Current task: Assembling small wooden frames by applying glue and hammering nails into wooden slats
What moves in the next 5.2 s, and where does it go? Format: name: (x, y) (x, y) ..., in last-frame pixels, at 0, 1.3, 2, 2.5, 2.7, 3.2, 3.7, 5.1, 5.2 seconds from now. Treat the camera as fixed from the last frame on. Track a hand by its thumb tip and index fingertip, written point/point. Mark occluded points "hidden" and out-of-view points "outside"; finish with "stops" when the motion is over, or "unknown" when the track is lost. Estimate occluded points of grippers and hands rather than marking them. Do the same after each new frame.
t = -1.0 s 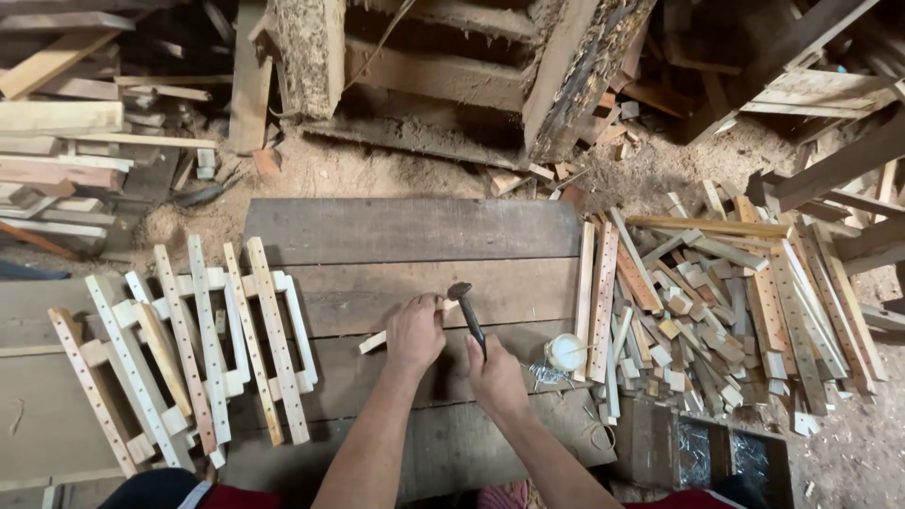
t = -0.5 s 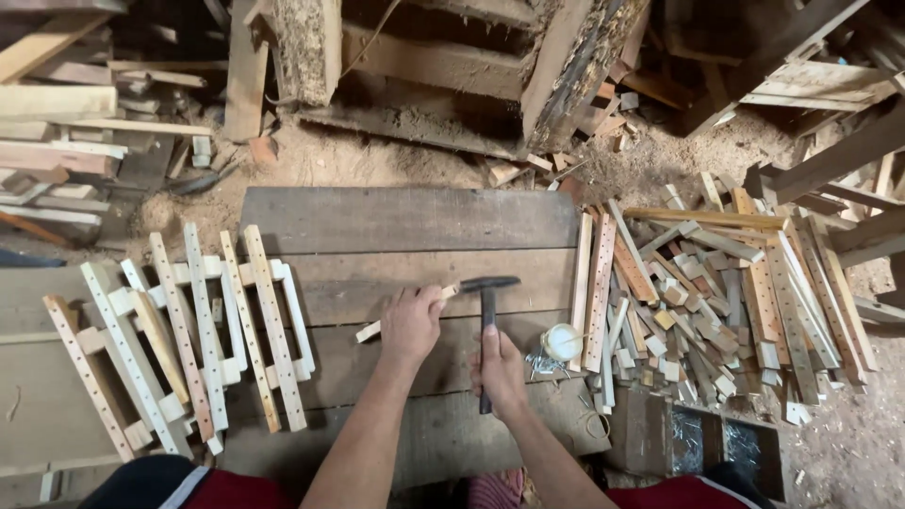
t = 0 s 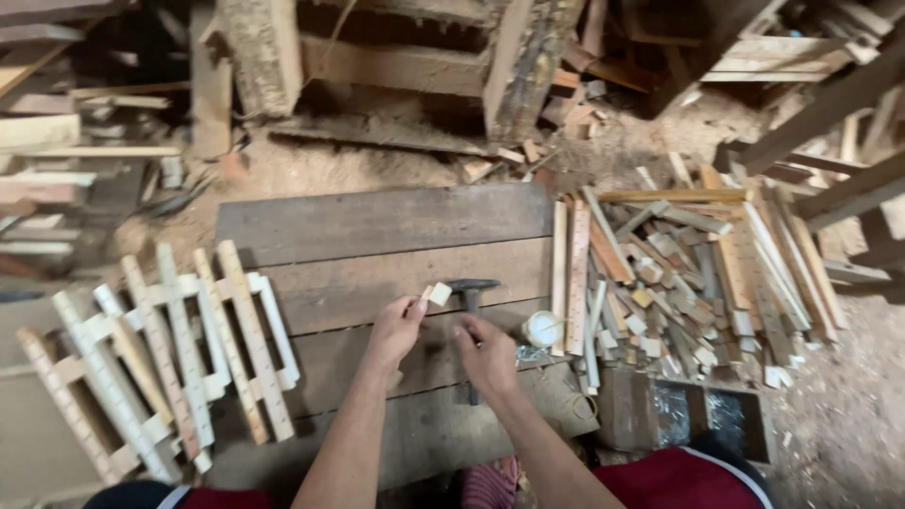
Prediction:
short wooden slat with two end blocks: (414, 331) (461, 337) (464, 336) (460, 327) (458, 326) (459, 323) (435, 301) (398, 317) (397, 314)
thin glue applicator stick: hidden (549, 336) (524, 300) (506, 287) (502, 285) (500, 289) (463, 361) (548, 325) (544, 330)
left hand: (423, 303)/(428, 308) (468, 311)/(466, 307) (464, 305)/(477, 308) (462, 297)/(474, 298) (461, 294)/(473, 296) (458, 290)/(472, 292) (429, 271)/(441, 276) (420, 302)/(422, 291) (420, 302)/(423, 298)
right hand: (458, 329)/(462, 317) (550, 343)/(548, 344) (540, 313)/(536, 311) (517, 298)/(515, 290) (511, 296)/(510, 287) (509, 301)/(509, 295) (480, 369)/(477, 365) (548, 335)/(550, 322) (581, 321)/(585, 320)

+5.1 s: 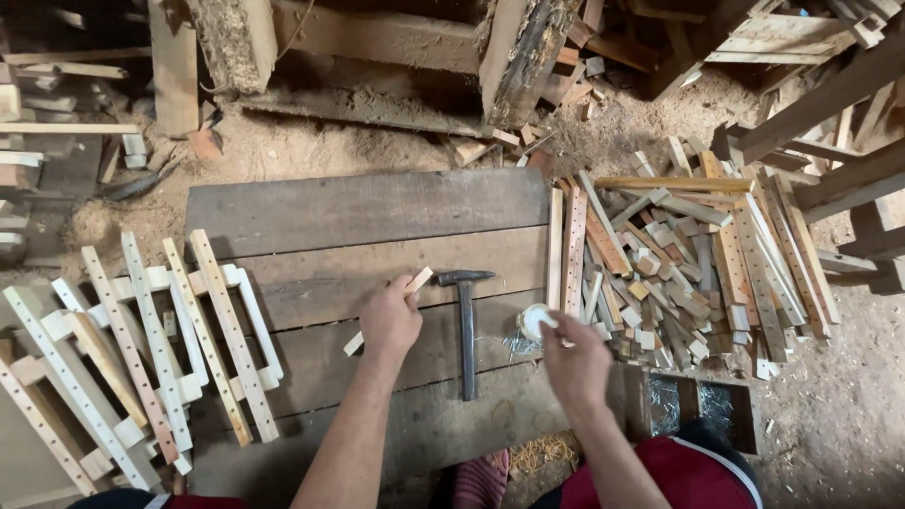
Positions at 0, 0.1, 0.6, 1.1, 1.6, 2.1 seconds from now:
short wooden slat with two end blocks: (387, 311) (387, 309) (404, 313) (397, 308) (444, 326) (466, 344)
left hand: (411, 296)/(413, 284) (411, 295)/(414, 291) (407, 282)/(422, 294) (395, 279)/(415, 280) (449, 292)/(460, 293) (473, 311)/(486, 313)
right hand: (544, 331)/(546, 317) (579, 319)/(582, 316) (513, 380)/(514, 387) (534, 354)/(554, 358) (555, 345)/(553, 350) (558, 340)/(554, 338)

